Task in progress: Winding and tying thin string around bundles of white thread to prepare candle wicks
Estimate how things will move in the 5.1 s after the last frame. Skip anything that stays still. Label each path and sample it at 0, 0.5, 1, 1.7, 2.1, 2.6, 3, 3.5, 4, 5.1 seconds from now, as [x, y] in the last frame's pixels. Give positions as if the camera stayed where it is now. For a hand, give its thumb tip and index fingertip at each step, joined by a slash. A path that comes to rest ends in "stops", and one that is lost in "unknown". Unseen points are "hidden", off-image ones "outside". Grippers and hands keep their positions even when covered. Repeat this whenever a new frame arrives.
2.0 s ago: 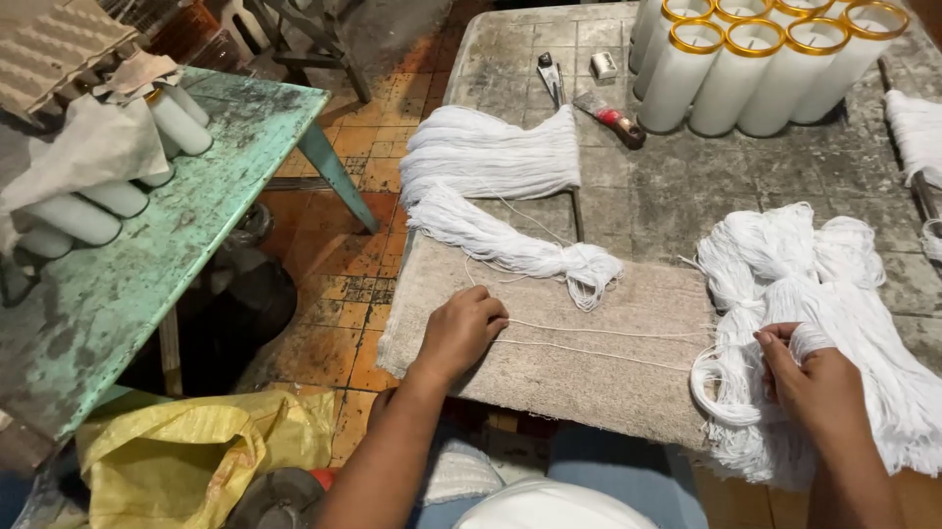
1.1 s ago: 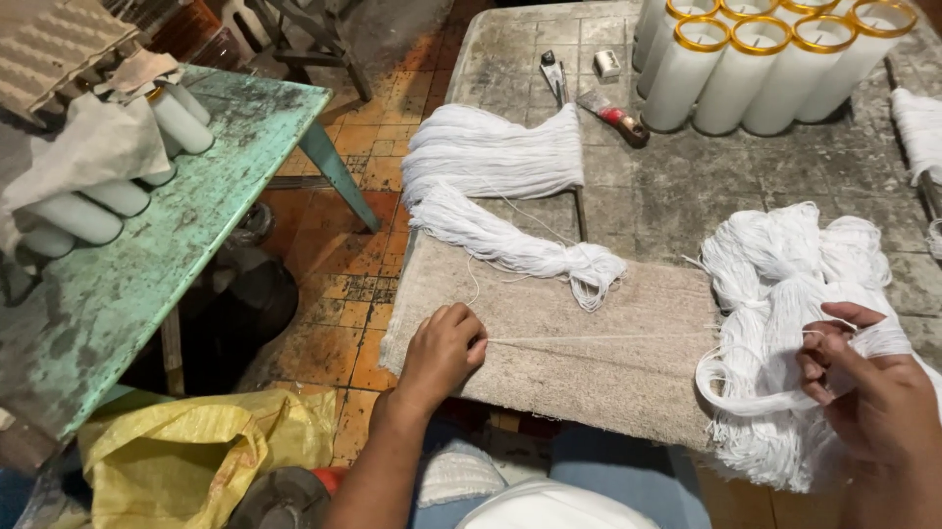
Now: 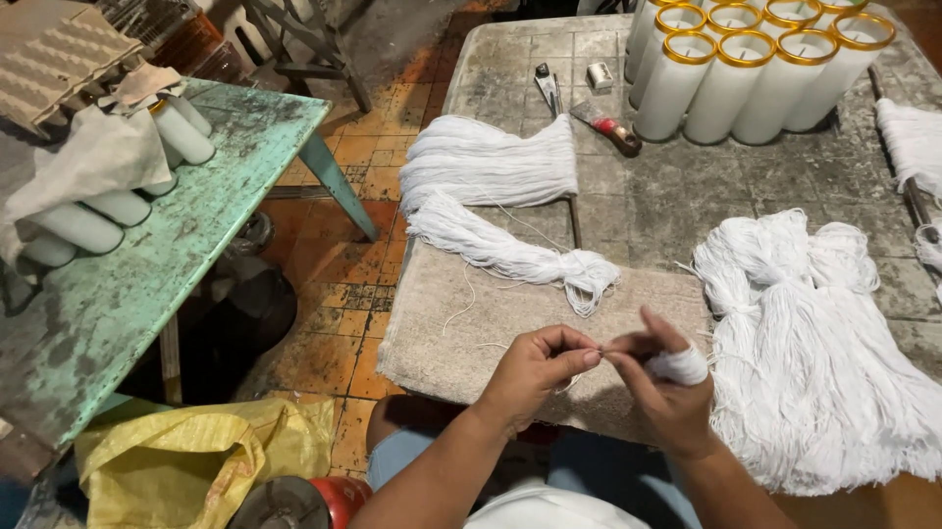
looped hank of white wick strings: [683, 367] [639, 347] [647, 351] [630, 366] [775, 344] [672, 340] [678, 336] [681, 372] [688, 411] [708, 426]
single thin white string: [577, 367] [590, 344] [592, 349] [592, 349] [649, 313] hidden hidden hidden hidden hidden
single thin white string: hidden hidden hidden hidden hidden [467, 299] [269, 285] [434, 302] [590, 319] [596, 337]
left hand: [597, 357]/[595, 354] [586, 337]/[584, 332] [591, 352]/[588, 352] [590, 347]/[590, 341] [503, 323]/[507, 320] [448, 327]/[443, 328] [76, 332]/[82, 332] [606, 314]/[606, 300] [476, 291]/[473, 298] [474, 313]/[468, 327]
right hand: [614, 365]/[645, 311] [593, 354]/[594, 350] [596, 349]/[595, 348] [621, 369]/[615, 340] [852, 300]/[872, 281] [570, 341]/[571, 302] [573, 325]/[582, 288] [579, 373]/[579, 338] [736, 357]/[727, 368] [788, 350]/[781, 353]

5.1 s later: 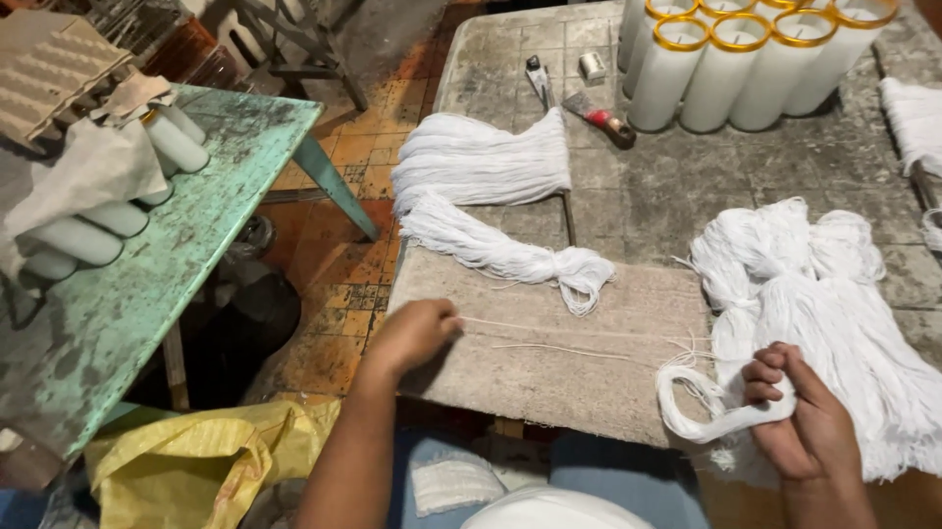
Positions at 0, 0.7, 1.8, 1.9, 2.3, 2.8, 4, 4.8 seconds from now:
looped hank of white wick strings: [706, 429] [705, 437] [694, 400] [665, 377] [645, 374] [637, 368] [641, 364] [589, 403]
single thin white string: [589, 341] [602, 349] [559, 357] [555, 356] [576, 370] [576, 372] [579, 363] [578, 375]
left hand: [463, 320]/[458, 334] [486, 339]/[484, 337] [455, 332]/[458, 319] [495, 335]/[518, 310] [578, 381]/[584, 368] [577, 378]/[583, 367] [572, 370]/[571, 366] [583, 373]/[584, 367]
right hand: [788, 350]/[782, 353] [771, 356]/[769, 354] [752, 368]/[756, 351] [619, 379]/[630, 371] [594, 371]/[595, 376] [588, 372]/[591, 367] [591, 368]/[588, 363] [559, 450]/[557, 430]

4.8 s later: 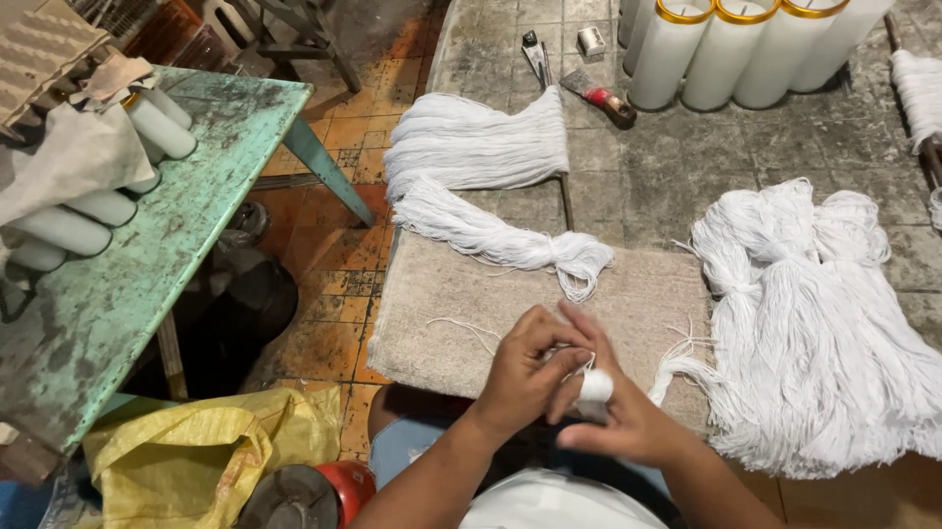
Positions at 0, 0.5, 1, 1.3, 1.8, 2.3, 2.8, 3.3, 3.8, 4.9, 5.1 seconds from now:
looped hank of white wick strings: [595, 386] [738, 368] [758, 356] [742, 354] [666, 318] [875, 364] [712, 387] [716, 404] [713, 401] [677, 370] [688, 366]
single thin white string: hidden hidden hidden hidden hidden hidden [626, 321] [597, 334] [595, 334] [547, 307] [564, 315]
left hand: [587, 356]/[589, 350] [608, 395]/[607, 396] [563, 279]/[577, 252] [551, 265]/[569, 234] [549, 265]/[568, 237] [561, 269]/[577, 240] [526, 306]/[533, 324] [464, 320]/[462, 313] [469, 305]/[468, 300] [612, 350]/[622, 318] [606, 350]/[610, 340]
right hand: [564, 435]/[561, 415] [920, 263]/[907, 224] [603, 306]/[606, 287] [597, 293]/[601, 289] [654, 275]/[659, 270] [886, 251]/[851, 322] [744, 315]/[742, 317] [757, 323]/[758, 331] [753, 325]/[753, 331] [611, 355]/[633, 310] [620, 352]/[652, 305]

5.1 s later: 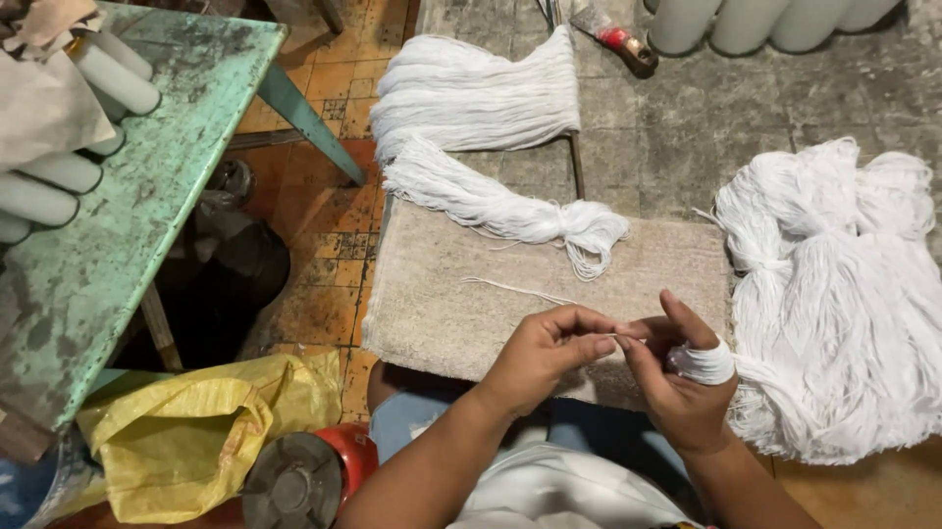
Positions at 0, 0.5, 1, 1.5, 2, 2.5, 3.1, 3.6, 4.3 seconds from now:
looped hank of white wick strings: [704, 363] [628, 370] [684, 357] [679, 364] [706, 375] [827, 362] [756, 339] [763, 340] [940, 313]
single thin white string: [567, 304] [527, 301] [611, 354] [615, 353] [636, 359] hidden hidden hidden hidden
left hand: [613, 345]/[617, 332] [620, 368]/[619, 361] [610, 360]/[606, 356] [608, 356]/[606, 350] [625, 361]/[626, 363] [612, 277]/[591, 267] [596, 270]/[591, 264] [591, 267]/[588, 259] [571, 270]/[570, 208]
right hand: [627, 344]/[666, 296] [603, 352]/[596, 346] [628, 347]/[630, 341] [661, 344]/[649, 357] [683, 390]/[716, 293] [716, 268]/[726, 249] [595, 273]/[601, 262] [606, 263]/[605, 265] outside

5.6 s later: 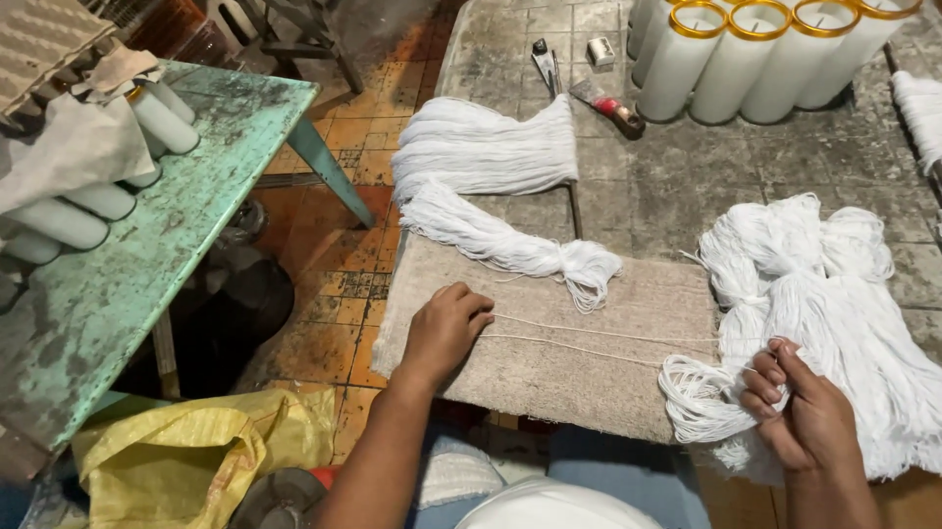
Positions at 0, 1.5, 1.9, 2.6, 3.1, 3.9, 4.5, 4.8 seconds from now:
looped hank of white wick strings: [714, 411] [679, 399] [671, 409] [626, 373] [659, 372] [615, 407] [784, 389] [761, 425]
single thin white string: [618, 344] [590, 347] [535, 348] [584, 365] [604, 370] [598, 372] hidden hidden
left hand: [491, 317]/[489, 311] [559, 345]/[583, 327] [603, 383]/[607, 366] [595, 365]/[591, 364] [600, 374]/[597, 371] [605, 365]/[605, 363] [581, 306]/[589, 295] [570, 293]/[594, 262]
right hand: [780, 349]/[779, 352] [626, 390]/[630, 357] [608, 388]/[627, 350] [588, 370]/[591, 368] [616, 361]/[611, 360] [592, 452]/[592, 327] [663, 309]/[658, 293] [601, 309]/[609, 305]

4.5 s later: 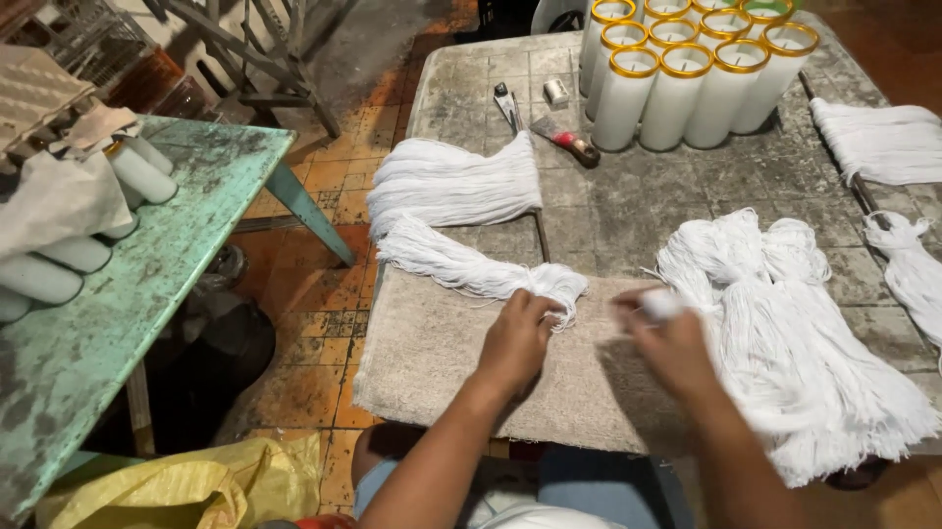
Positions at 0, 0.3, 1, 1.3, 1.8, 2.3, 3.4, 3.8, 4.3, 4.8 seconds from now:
looped hank of white wick strings: [743, 389] [729, 427] [706, 378] [694, 354] [692, 408] [689, 409] [734, 408] [611, 399] [625, 379] [611, 378]
single thin white string: hidden hidden hidden hidden [591, 353] [595, 353] [631, 355] [513, 370] [569, 383] [560, 372]
left hand: [552, 325]/[558, 315] [541, 314]/[560, 283] [542, 323]/[561, 281] [659, 385]/[658, 321] [423, 338]/[424, 343] [475, 344]/[471, 338] [476, 371]/[470, 365] [585, 403]/[591, 360] [569, 391]/[565, 391] [552, 370]/[549, 366]
right hand: [627, 323]/[622, 308] [572, 328]/[580, 323] unknown

